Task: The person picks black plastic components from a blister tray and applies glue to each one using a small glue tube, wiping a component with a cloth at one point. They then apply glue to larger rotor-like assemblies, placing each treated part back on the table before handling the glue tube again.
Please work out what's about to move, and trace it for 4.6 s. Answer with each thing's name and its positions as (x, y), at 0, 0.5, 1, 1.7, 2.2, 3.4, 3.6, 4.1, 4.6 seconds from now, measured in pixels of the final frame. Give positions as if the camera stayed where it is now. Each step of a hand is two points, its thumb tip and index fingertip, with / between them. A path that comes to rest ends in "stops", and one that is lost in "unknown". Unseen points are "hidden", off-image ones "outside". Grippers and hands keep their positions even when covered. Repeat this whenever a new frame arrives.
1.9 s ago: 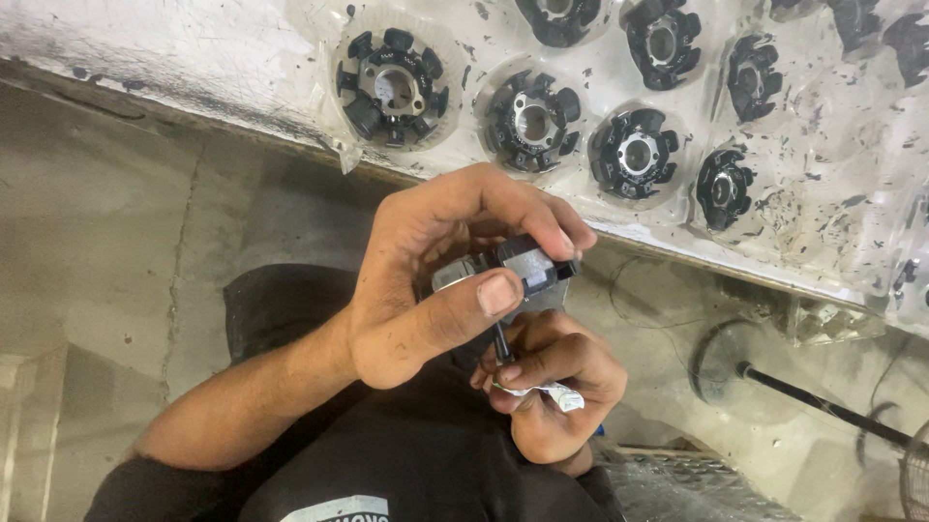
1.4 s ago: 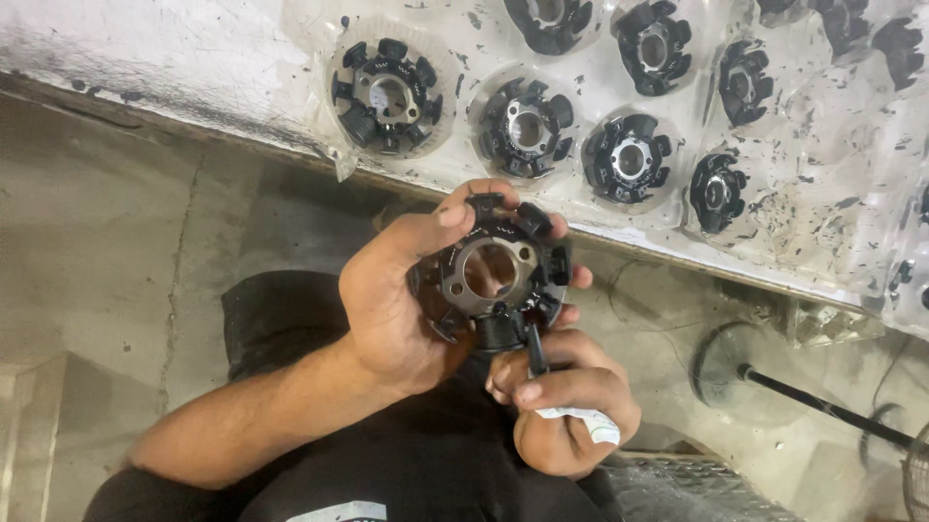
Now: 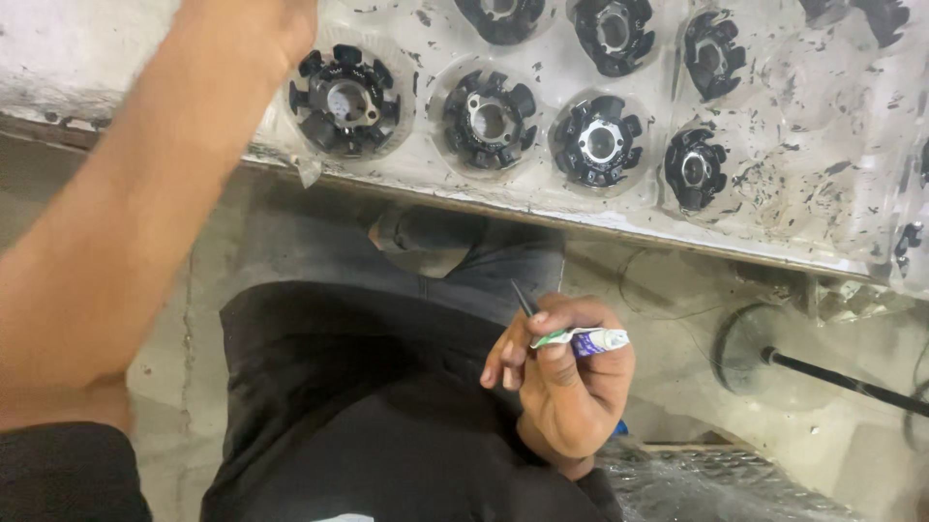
glue tube with black nozzle: (569, 339) (567, 326) (618, 259) (550, 329) (544, 367) (555, 357) (556, 364) stops
black stator with metal hub: (499, 9) outside (572, 126) (483, 210) (481, 284) (396, 220) (413, 227) (431, 250) (438, 253)
right hand: (558, 345)/(543, 325) (554, 331)/(543, 309) (608, 266)/(610, 246) (529, 328)/(529, 309) (522, 353)/(505, 356) (535, 354)/(548, 330) (539, 361)/(547, 338) (528, 349)/(517, 363) (521, 354)/(514, 364)

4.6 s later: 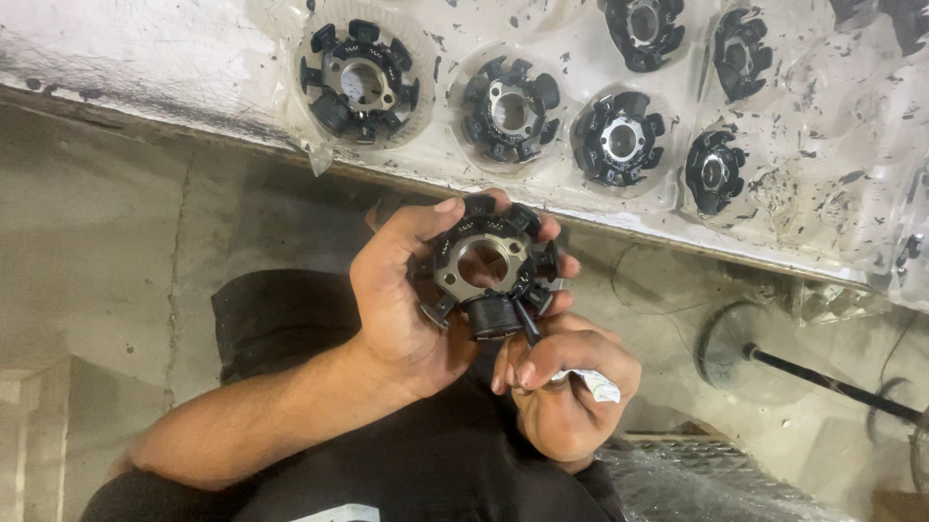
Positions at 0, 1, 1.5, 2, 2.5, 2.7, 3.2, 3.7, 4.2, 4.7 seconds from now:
glue tube with black nozzle: (572, 377) (609, 323) (589, 327) (618, 355) (577, 370) (576, 366) (561, 368) (556, 366) (565, 359) (574, 398)
black stator with metal hub: (483, 264) outside outside stops
black stator with metal hub: (509, 110) (509, 110) (509, 110) (526, 253) (450, 220) (470, 245) (479, 261) (476, 256) (476, 237) (505, 293)
left hand: (444, 203)/(507, 209) (560, 18)/(548, 2) (534, 190)/(484, 134) (497, 280)/(506, 251) (391, 192)/(473, 147) (422, 196)/(501, 184) (438, 208)/(511, 205) (437, 206)/(508, 204) (426, 180)/(513, 152) (499, 335)/(560, 250)
right hand: (543, 362)/(531, 369) (600, 330)/(589, 294) (582, 328)/(571, 298) (599, 354)/(591, 344) (557, 370)/(534, 364) (550, 363)/(532, 355) (537, 356)/(519, 359) (532, 354)/(511, 361) (553, 359)/(526, 349) (544, 396)/(520, 399)

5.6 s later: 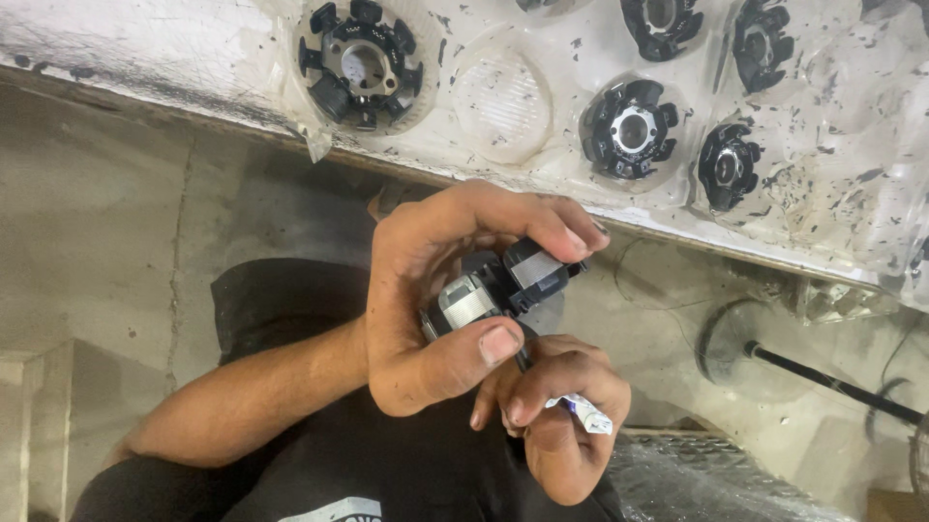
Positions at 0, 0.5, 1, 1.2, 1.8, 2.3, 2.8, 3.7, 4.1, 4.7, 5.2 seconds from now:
glue tube with black nozzle: (572, 405) (565, 388) (609, 385) (608, 374) (725, 382) (756, 356) (728, 301) (620, 346) (587, 361) stops
black stator with metal hub: (501, 287) (487, 264) (512, 86) (528, 114) (517, 94) stops
black stator with metal hub: (630, 130) (630, 130) (630, 130) (630, 130) (630, 130) (630, 130) (655, 166) (480, 202) (492, 237) (494, 239) (499, 226)
left hand: (496, 328)/(555, 246) (422, 213)/(504, 197) (513, 6)/(535, 16) (550, 55)/(544, 48) (610, 176)/(624, 133) (647, 188)/(613, 128) (638, 211)/(616, 171) (421, 176)/(506, 131) (438, 201)/(526, 174) (447, 201)/(530, 181) (451, 195)/(539, 148)
right hand: (550, 410)/(522, 407) (547, 386)/(522, 388) (584, 382)/(579, 354) (641, 403)/(587, 326) (743, 408)/(764, 387) (767, 354)/(792, 348) (734, 301)/(750, 294) (600, 348)/(610, 331) (556, 350)/(545, 345) (556, 350)/(539, 358) (568, 355)/(546, 351)

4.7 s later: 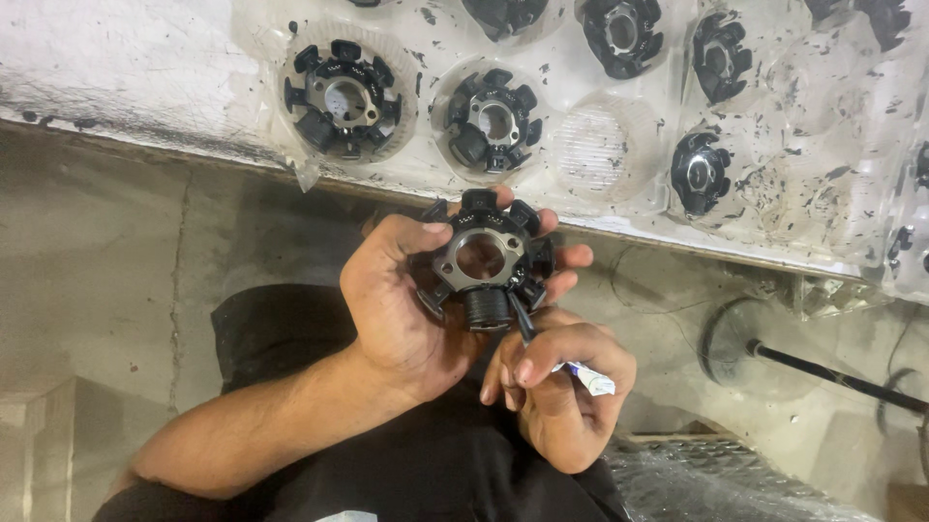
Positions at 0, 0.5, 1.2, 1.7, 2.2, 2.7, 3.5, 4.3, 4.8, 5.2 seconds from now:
glue tube with black nozzle: (575, 371) (575, 371) (581, 400) (584, 404) (583, 407) (574, 399) (661, 392) (630, 319) (674, 317) (641, 338)
black stator with metal hub: (480, 258) (484, 247) (503, 314) (499, 306) (498, 287) (495, 267) (616, 157) (598, 144) stops
black stator with metal hub: (621, 32) (621, 32) (621, 32) (621, 32) (621, 32) (621, 32) (621, 32) (657, 29) (561, 186) (484, 246)
left hand: (434, 226)/(510, 202) (436, 221)/(515, 173) (499, 364)/(563, 284) (494, 353)/(560, 274) (490, 335)/(545, 257) (443, 245)/(502, 201) (619, 120)/(615, 117) (696, 38)/(652, 18) (577, 247)/(549, 169) (484, 324)/(466, 252)
right hand: (546, 360)/(531, 368) (558, 363)/(537, 361) (556, 392)/(529, 409) (550, 391)/(536, 411) (546, 394)/(536, 412) (551, 402)/(530, 404) (658, 397)/(642, 364) (635, 331)/(641, 304) (671, 322)/(689, 319) (665, 348)/(676, 326)

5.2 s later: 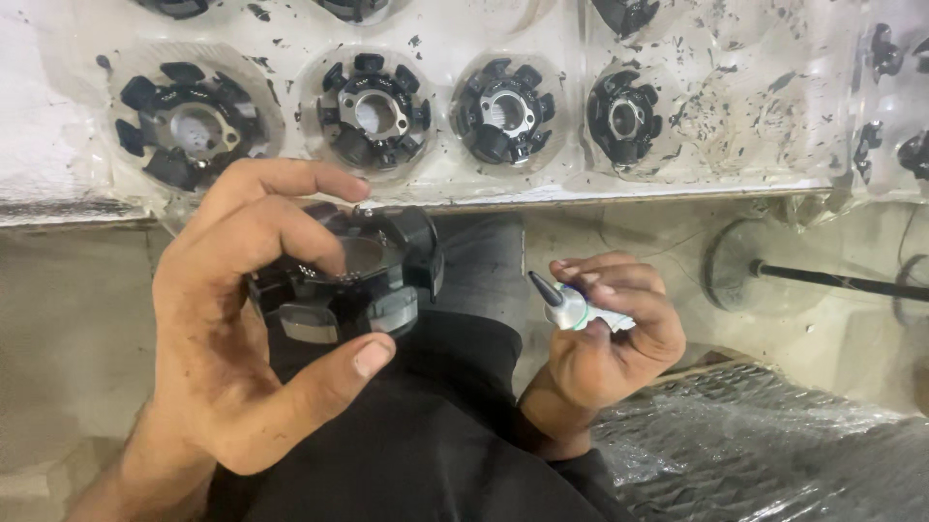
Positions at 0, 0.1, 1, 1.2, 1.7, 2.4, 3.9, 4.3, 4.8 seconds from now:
glue tube with black nozzle: (578, 312) (592, 308) (523, 256) (511, 307) (487, 345) (478, 356) (472, 415) (492, 408) (490, 418)
black stator with metal hub: (345, 268) (334, 291) (307, 238) (296, 247) (316, 273) (329, 276) (250, 366) (276, 365) (282, 361)
left hand: (370, 350)/(331, 278) (364, 374)/(323, 292) (198, 228)/(309, 142) (189, 223)/(312, 154) (231, 240)/(342, 188) (249, 236)/(357, 196) (249, 428)/(376, 291) (294, 420)/(382, 313) (293, 417)/(387, 310)
right hand: (602, 319)/(613, 292) (609, 304)/(634, 285) (534, 260)/(560, 234) (508, 310)/(518, 272) (464, 342)/(450, 343) (446, 349)/(427, 371) (448, 417)/(425, 423) (458, 399)/(448, 427) (469, 444)/(457, 436)

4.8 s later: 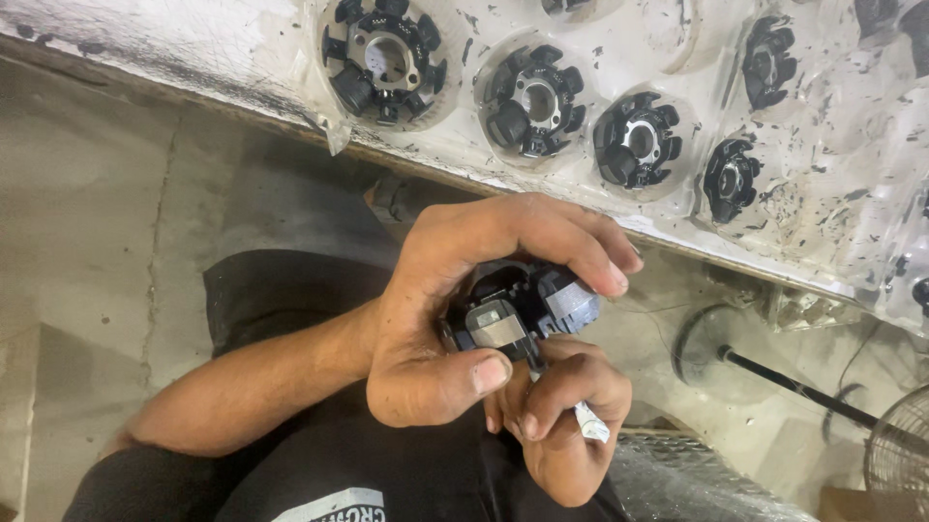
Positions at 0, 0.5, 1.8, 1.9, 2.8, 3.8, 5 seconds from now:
glue tube with black nozzle: (584, 416) (584, 422) (626, 388) (633, 383) (418, 280) hidden hidden
black stator with metal hub: (520, 309) (520, 305) (669, 30) (674, 21) outside stops
left hand: (485, 362)/(582, 292) (482, 357)/(584, 273) unknown
right hand: (569, 434)/(535, 425) (569, 437)/(538, 432) (607, 371)/(591, 376) (614, 366)/(602, 368) (402, 298)/(405, 228) (390, 272)/(386, 239) outside

